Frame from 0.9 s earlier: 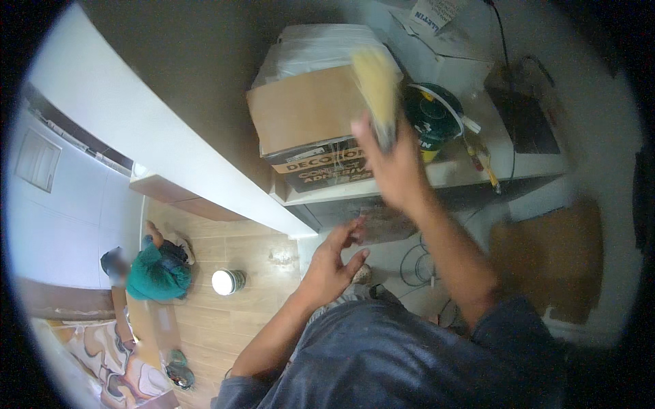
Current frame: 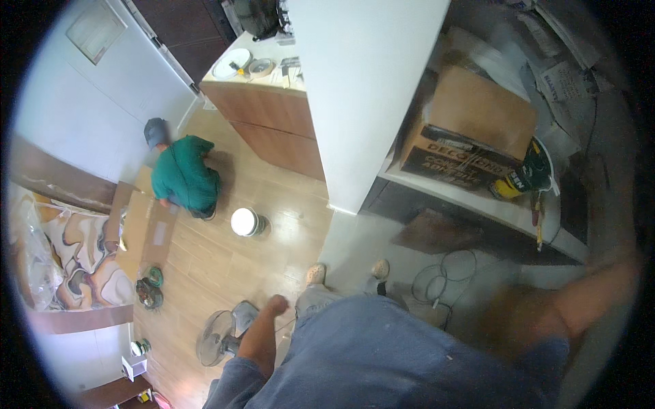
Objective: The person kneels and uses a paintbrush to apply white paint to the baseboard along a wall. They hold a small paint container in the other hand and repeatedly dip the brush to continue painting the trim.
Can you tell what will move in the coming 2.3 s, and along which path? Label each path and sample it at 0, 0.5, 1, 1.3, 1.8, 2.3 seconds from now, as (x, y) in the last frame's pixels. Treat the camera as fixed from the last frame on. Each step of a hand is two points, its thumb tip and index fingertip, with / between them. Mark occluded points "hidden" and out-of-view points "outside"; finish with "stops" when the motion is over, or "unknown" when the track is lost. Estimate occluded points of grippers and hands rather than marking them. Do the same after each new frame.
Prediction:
left hand: (291, 305)/(289, 305) (263, 288)/(267, 288) (276, 295)/(278, 296) (323, 298)/(325, 301) (393, 274)/(391, 276) (522, 260)/(517, 264)
right hand: (553, 190)/(549, 138) (341, 353)/(339, 319) (457, 392)/(467, 364) (536, 402)/(549, 382) (601, 317)/(604, 307) (600, 269)/(599, 265)

